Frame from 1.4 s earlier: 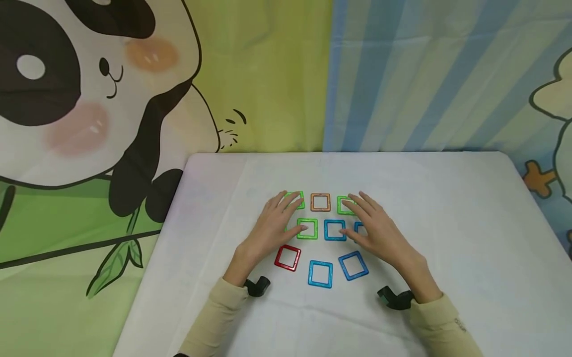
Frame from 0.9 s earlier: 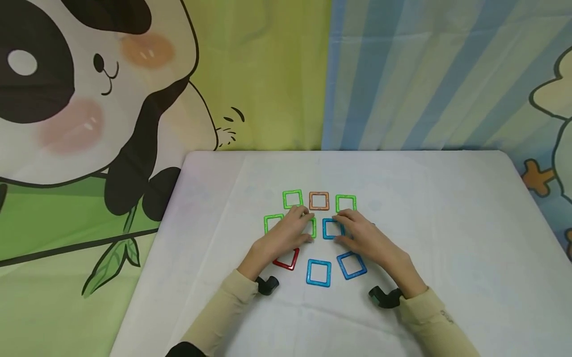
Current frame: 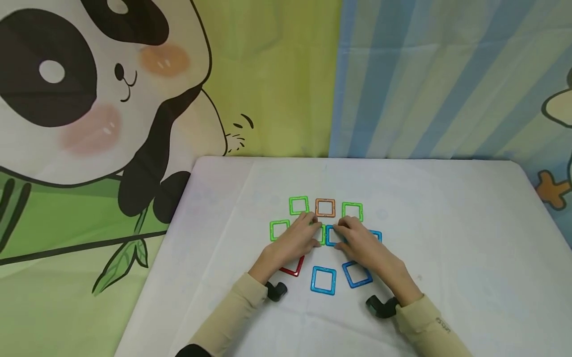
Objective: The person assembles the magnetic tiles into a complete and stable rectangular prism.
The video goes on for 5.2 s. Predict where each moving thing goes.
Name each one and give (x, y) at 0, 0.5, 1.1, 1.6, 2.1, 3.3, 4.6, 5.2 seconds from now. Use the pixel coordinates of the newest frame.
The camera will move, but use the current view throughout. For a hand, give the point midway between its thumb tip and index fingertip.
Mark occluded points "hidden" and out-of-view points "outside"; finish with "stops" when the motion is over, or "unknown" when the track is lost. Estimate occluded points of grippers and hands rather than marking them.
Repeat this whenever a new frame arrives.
green square magnetic tile: (280, 230) (283, 229) (288, 228) (296, 228) (302, 229) stops
left hand: (320, 236) (295, 229) (287, 230) (298, 228) (302, 229) (306, 222) stops
right hand: (332, 238) (332, 237) (332, 237) (332, 237) (331, 237) (332, 237) (319, 276) (316, 281)

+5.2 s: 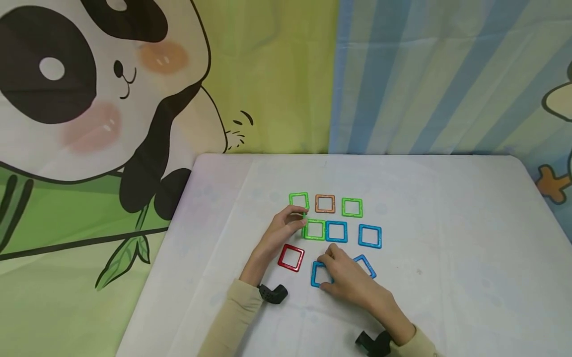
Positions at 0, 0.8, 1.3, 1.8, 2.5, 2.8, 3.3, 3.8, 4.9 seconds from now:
light blue square magnetic tile: (323, 275) (323, 262) (321, 248) (317, 241) (315, 238) stops
dark blue square magnetic tile: (362, 267) (362, 267) (362, 267) (362, 267) (362, 267) (362, 267) (362, 267) (358, 271) (349, 256)
right hand: (317, 275) (320, 256) (317, 246) (312, 240) (309, 238) (315, 236) (343, 250) (348, 262) (341, 249)

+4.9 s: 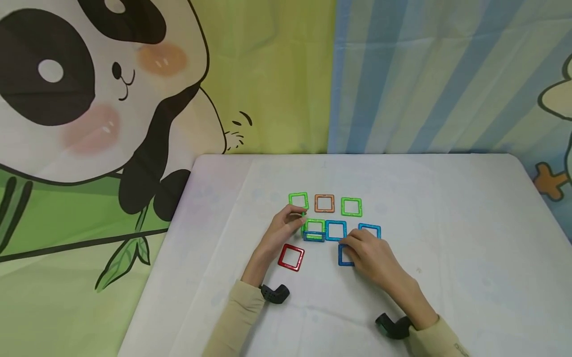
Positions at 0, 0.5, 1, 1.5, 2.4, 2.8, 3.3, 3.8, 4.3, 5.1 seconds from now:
dark blue square magnetic tile: (349, 255) (343, 243) (336, 237) stops
light blue square magnetic tile: (369, 233) (369, 233) (369, 233) (369, 233) (369, 233) (367, 235) (365, 235) (363, 233) (356, 230) (354, 229)
right hand: (341, 248) (336, 240) (330, 234) (329, 235) (344, 236) (359, 235) (361, 232) (359, 232) (350, 229) (352, 229)

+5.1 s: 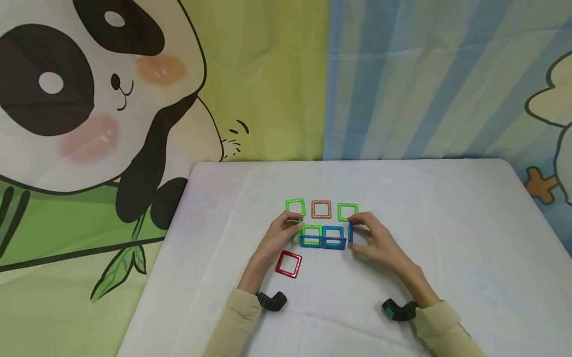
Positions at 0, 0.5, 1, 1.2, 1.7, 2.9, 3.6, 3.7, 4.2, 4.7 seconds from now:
light blue square magnetic tile: (333, 236) (333, 236) (333, 236) (333, 236) (333, 236) (332, 249) (324, 258) (322, 259) (317, 260) (317, 260)
green square magnetic tile: (300, 230) (300, 231) (300, 230) (300, 230) (300, 230) (308, 224) (315, 223) stops
dark blue square magnetic tile: (334, 243) (334, 243) (334, 243) (334, 243) (334, 243) (326, 255) (314, 261) (311, 261) (306, 260) (305, 260)
light blue square magnetic tile: (350, 234) (347, 235) (346, 235) (347, 235) (347, 235) (342, 255) (328, 268) (324, 270) (317, 271) (317, 271)
right hand: (348, 234) (347, 234) (345, 236) (345, 235) (342, 236) (347, 257) (335, 272) (332, 274) (330, 270) (346, 230)

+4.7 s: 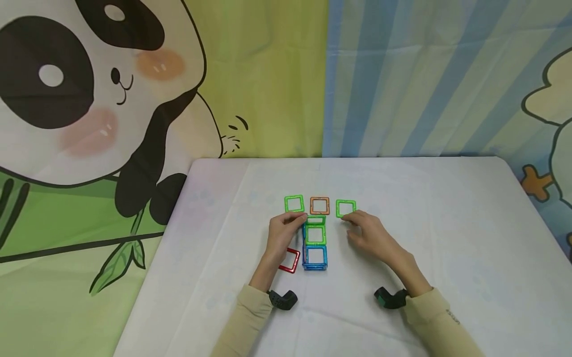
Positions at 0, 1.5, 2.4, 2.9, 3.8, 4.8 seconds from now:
green square magnetic tile: (346, 208) (345, 210) (341, 223) (335, 227) (328, 229) (327, 230)
right hand: (344, 227) (345, 210) (336, 224) (333, 230) (326, 232) (321, 207)

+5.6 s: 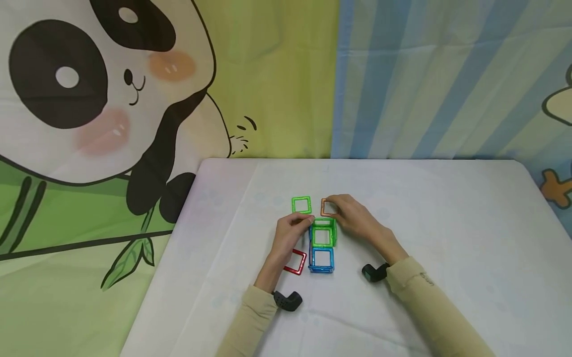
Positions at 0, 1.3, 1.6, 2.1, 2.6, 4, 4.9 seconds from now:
orange square magnetic tile: (330, 207) (349, 211) (350, 217) (351, 231) (348, 245) (337, 255) (339, 254)
right hand: (326, 209) (347, 213) (349, 218) (352, 233) (349, 246) (336, 256) (335, 256)

